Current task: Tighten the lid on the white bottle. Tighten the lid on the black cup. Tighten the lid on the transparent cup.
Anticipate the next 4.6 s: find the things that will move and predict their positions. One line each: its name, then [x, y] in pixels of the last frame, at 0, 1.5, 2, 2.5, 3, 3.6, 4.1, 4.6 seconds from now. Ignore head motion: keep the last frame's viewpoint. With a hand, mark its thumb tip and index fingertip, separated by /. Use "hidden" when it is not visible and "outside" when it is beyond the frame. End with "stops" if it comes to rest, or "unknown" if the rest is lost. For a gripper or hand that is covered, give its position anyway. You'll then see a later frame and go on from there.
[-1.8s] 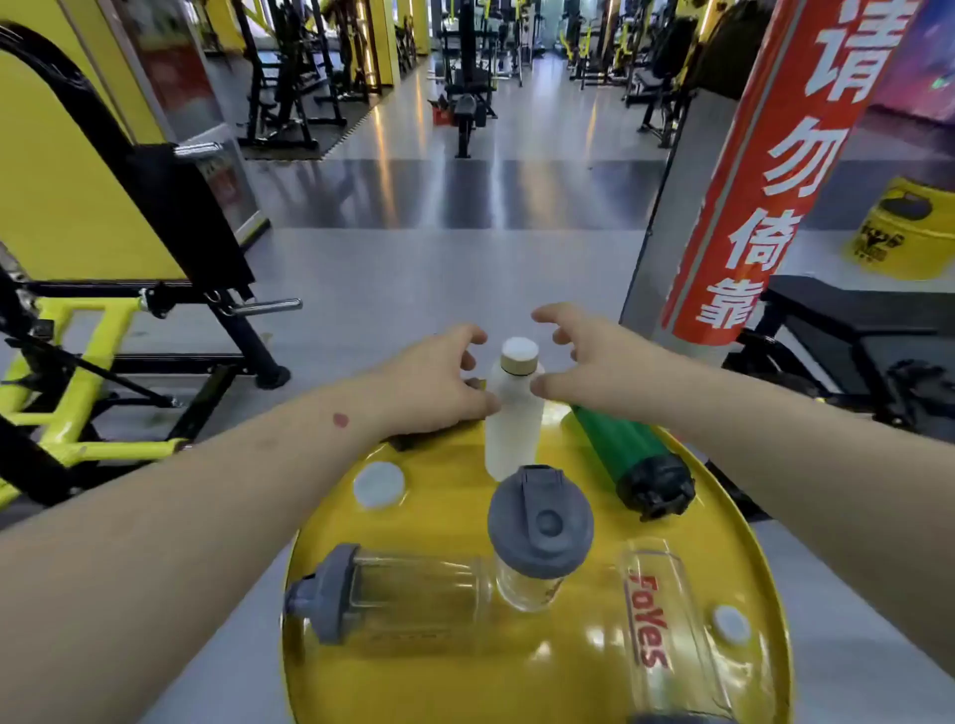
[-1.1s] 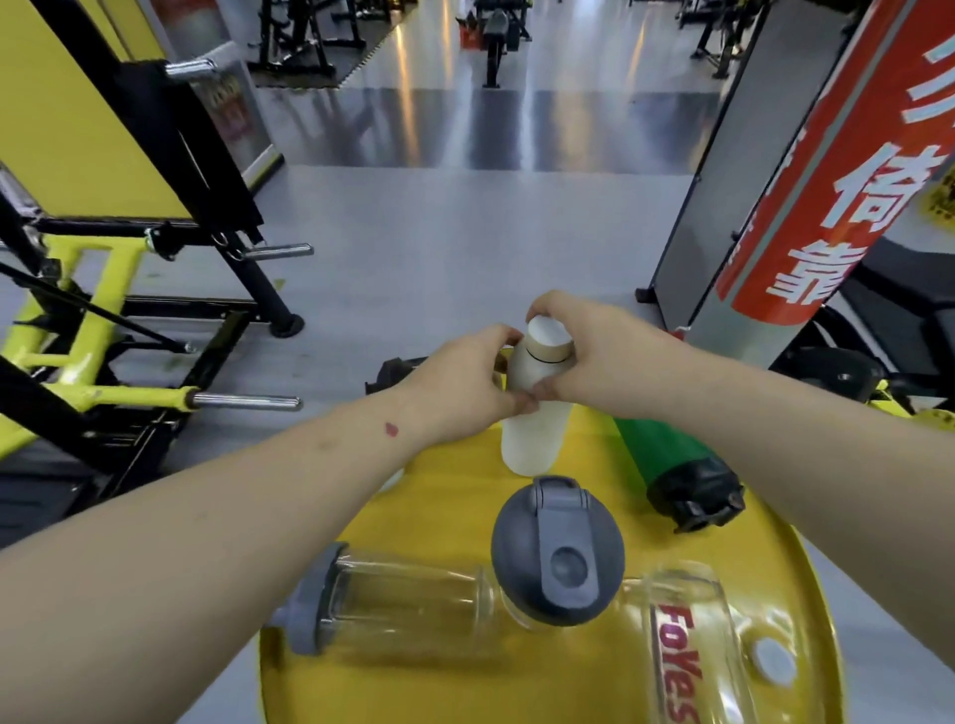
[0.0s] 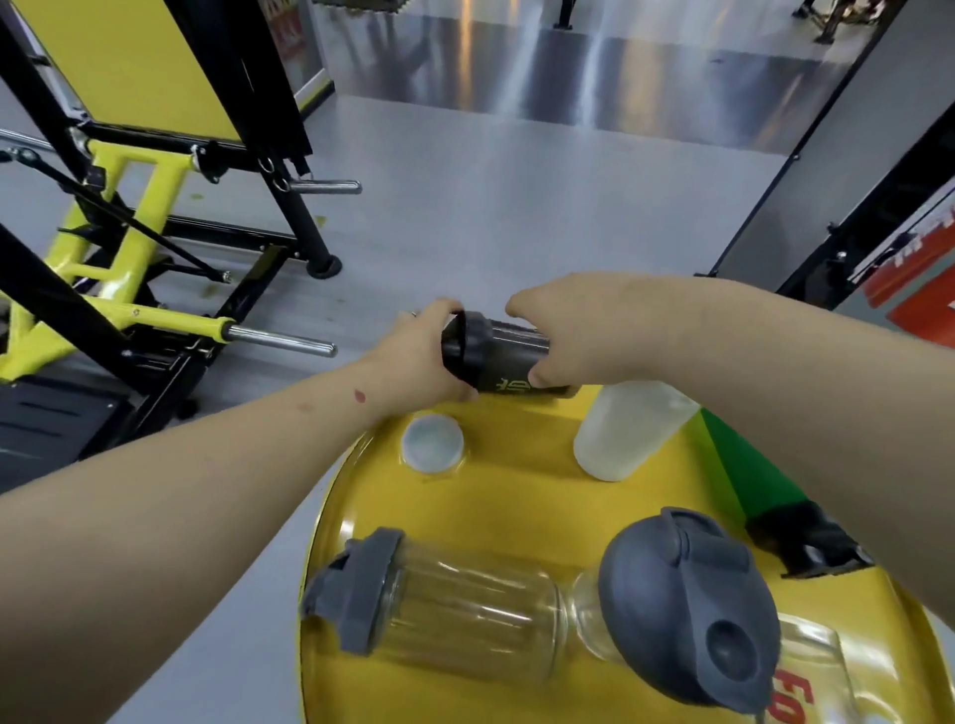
black shaker cup: [507, 358] [500, 396] [504, 398] [491, 422] [503, 429] stops
clear shaker cup with gray lid: [440, 606] [440, 606] [440, 606] [440, 606] [454, 597] [466, 557] [486, 558] [465, 545]
left hand: [477, 403]/[465, 310] [496, 412]/[507, 331] [502, 419]/[511, 339] [427, 478]/[429, 356] [370, 674]/[372, 560] [408, 618]/[452, 439] [450, 657]/[488, 481] [439, 645]/[474, 489]
right hand: [532, 371]/[522, 328] [539, 394]/[547, 383] [550, 402]/[552, 388] [526, 405]/[563, 412] [412, 585]/[453, 543] [447, 593]/[512, 541] [513, 610]/[535, 534] [521, 579]/[521, 502]

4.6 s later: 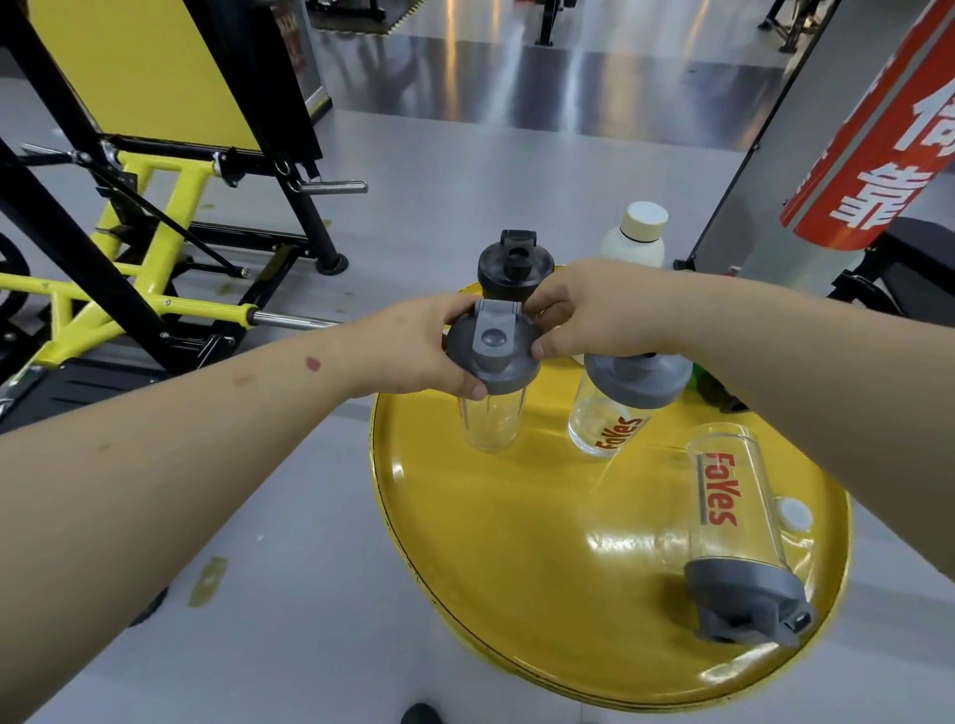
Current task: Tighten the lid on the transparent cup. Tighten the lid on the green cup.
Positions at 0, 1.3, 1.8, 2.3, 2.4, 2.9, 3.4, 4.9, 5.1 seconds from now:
clear shaker cup with gray lid: [492, 376] [502, 388] [501, 387] [530, 411] stops
clear shaker cup with gray lid: [624, 394] [623, 402] [625, 405] [645, 398] stops
green shaker cup with black lid: [707, 382] [707, 382] [707, 382] [707, 382] [707, 382] [736, 339] [790, 328] [771, 304] [766, 303]
left hand: [484, 400]/[500, 319] [503, 410]/[516, 319] [500, 416]/[517, 302] [613, 265]/[591, 231] [660, 273]/[643, 237] [743, 318]/[734, 295] [755, 343]/[761, 287] [765, 281]/[788, 243] [763, 283]/[764, 242]
right hand: [534, 352]/[531, 324] [650, 445]/[610, 334] [646, 450]/[611, 324] [682, 272]/[691, 261] [717, 283]/[721, 261] [733, 375]/[752, 339] [790, 323]/[787, 324] [797, 229]/[781, 252] [792, 230]/[780, 250]

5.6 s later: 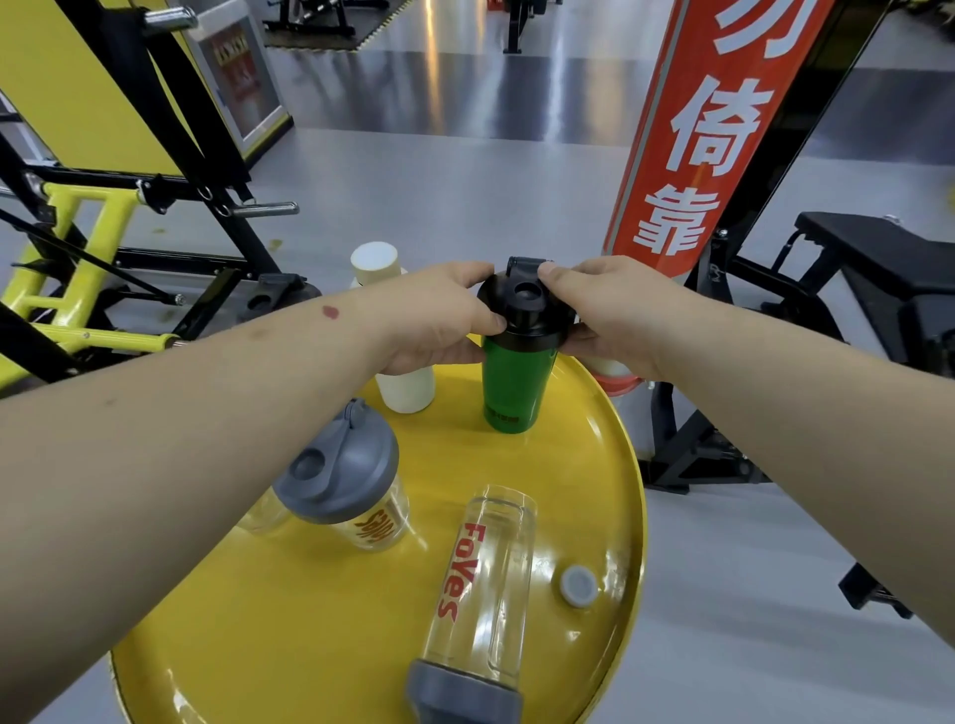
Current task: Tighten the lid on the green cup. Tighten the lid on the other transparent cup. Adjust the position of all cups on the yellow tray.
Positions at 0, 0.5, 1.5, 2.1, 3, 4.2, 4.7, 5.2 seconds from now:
clear shaker cup with gray lid: [480, 612] [480, 612] [490, 587] [514, 499] [509, 499] [503, 516] stops
left hand: [503, 329]/[512, 278] [444, 340]/[474, 296] outside/[495, 566] [523, 462]/[519, 463] [482, 457]/[493, 454] [268, 456]/[290, 449] [287, 475]/[308, 428] [192, 437]/[242, 407]
right hand: [538, 265]/[544, 289] [573, 250]/[588, 257] [489, 510]/[483, 460] [528, 436]/[507, 464] [519, 442]/[517, 450] [356, 440]/[370, 420] [349, 495]/[341, 468] [357, 449]/[360, 415]

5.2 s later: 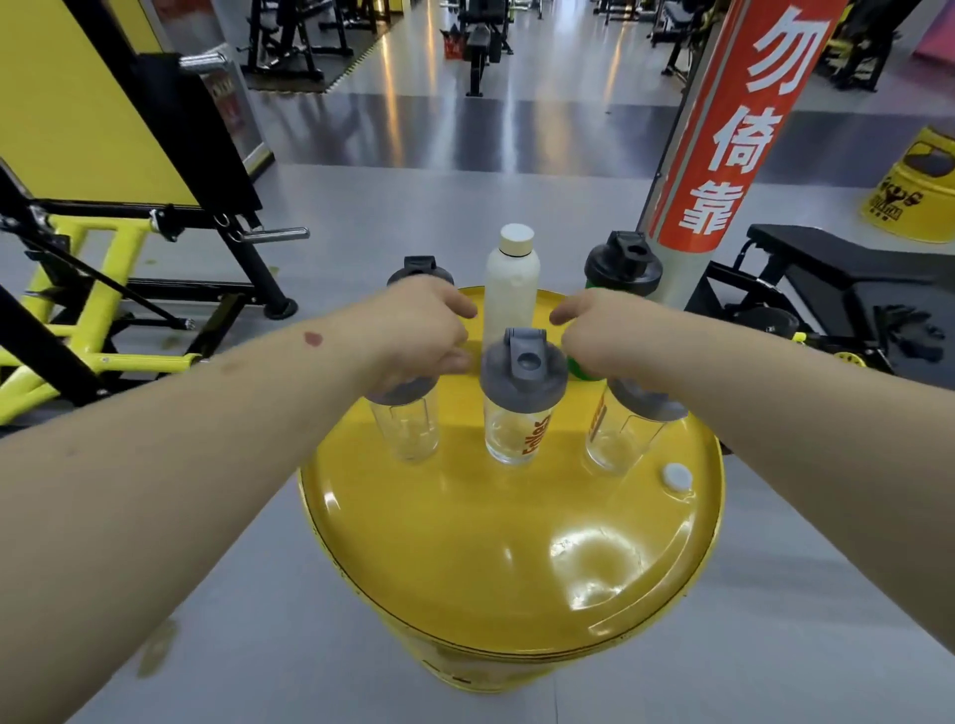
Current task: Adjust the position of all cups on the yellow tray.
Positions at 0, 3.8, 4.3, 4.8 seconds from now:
right hand: [573, 342]/[552, 331] [680, 362]/[672, 367] [662, 335]/[664, 351] [649, 335]/[654, 352]

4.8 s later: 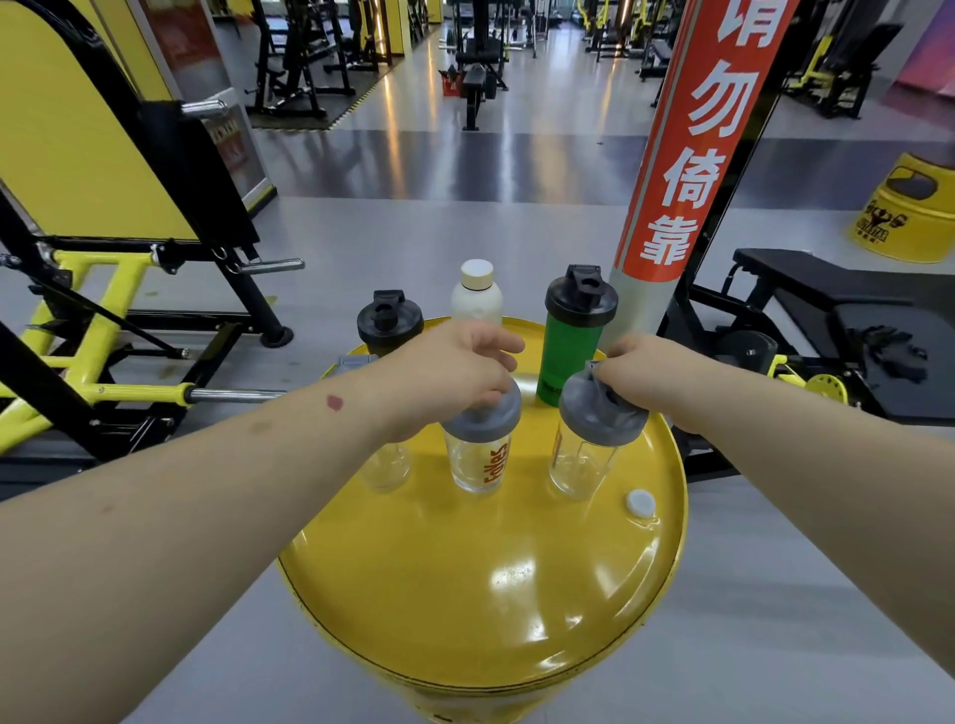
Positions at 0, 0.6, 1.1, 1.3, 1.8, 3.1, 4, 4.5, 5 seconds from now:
white bottle: [476, 309] [476, 309] [476, 309] [476, 309] [476, 309] [476, 309] [463, 326] [472, 318] [480, 319]
black shaker cup: [391, 328] [391, 328] [391, 328] [391, 328] [391, 328] [396, 337] [399, 339] [401, 355] [401, 355]
clear shaker cup with gray lid: [379, 454] [379, 454] [375, 430] [376, 429] [375, 425] stops
left hand: [500, 386]/[523, 347] [397, 461]/[424, 343] [373, 439]/[397, 371] [374, 436]/[406, 357] [368, 447]/[395, 353] [383, 344]/[381, 269] [389, 355]/[402, 284] [443, 292]/[458, 222] [482, 307]/[491, 257]
right hand: [597, 364]/[605, 380] [583, 448]/[591, 363] [575, 459]/[587, 378] [572, 461]/[588, 373] [475, 454]/[453, 348] [454, 303]/[474, 236] [455, 315]/[465, 255] [560, 249]/[566, 223] [578, 325]/[578, 257]

